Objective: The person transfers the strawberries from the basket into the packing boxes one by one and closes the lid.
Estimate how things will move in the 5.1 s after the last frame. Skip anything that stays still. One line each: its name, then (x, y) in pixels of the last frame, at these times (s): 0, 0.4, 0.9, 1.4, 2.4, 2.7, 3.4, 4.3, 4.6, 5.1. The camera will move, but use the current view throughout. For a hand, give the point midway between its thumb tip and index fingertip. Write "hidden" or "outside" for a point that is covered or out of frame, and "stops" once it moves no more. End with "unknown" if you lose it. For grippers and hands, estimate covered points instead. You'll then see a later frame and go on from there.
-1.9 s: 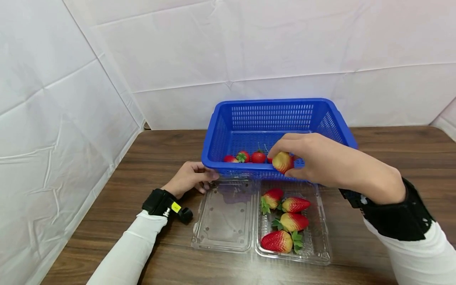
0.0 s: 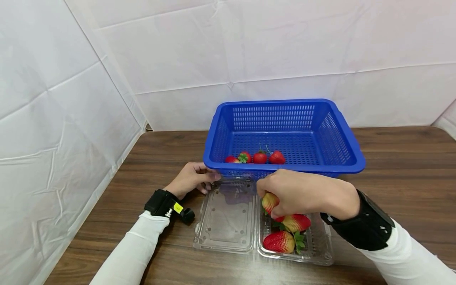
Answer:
large red and yellow strawberry: (272, 206) (272, 211) (271, 216) (272, 219) stops
right hand: (269, 207) (269, 211) (269, 215) (271, 215) (272, 213) (272, 211) (267, 199) (268, 170) (270, 167) (273, 162)

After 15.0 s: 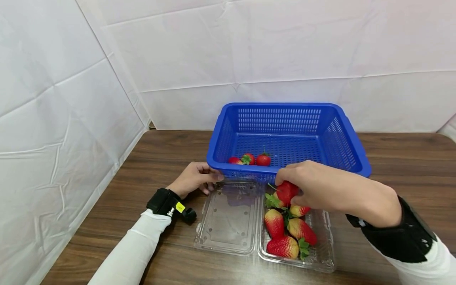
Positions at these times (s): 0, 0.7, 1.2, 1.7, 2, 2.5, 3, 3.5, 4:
small red strawberry: (287, 192) (282, 201) (281, 204) stops
right hand: (284, 194) (281, 204) (278, 206) (280, 207) (280, 205) (274, 195) (266, 182) (266, 166) unknown

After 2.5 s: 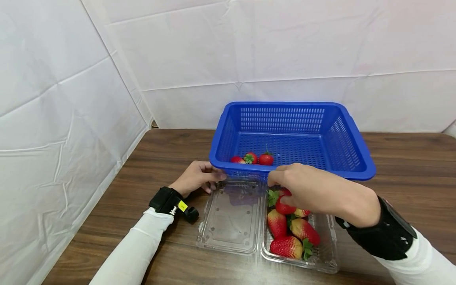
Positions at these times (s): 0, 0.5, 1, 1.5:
right hand: (276, 194) (268, 182) (269, 165) unknown

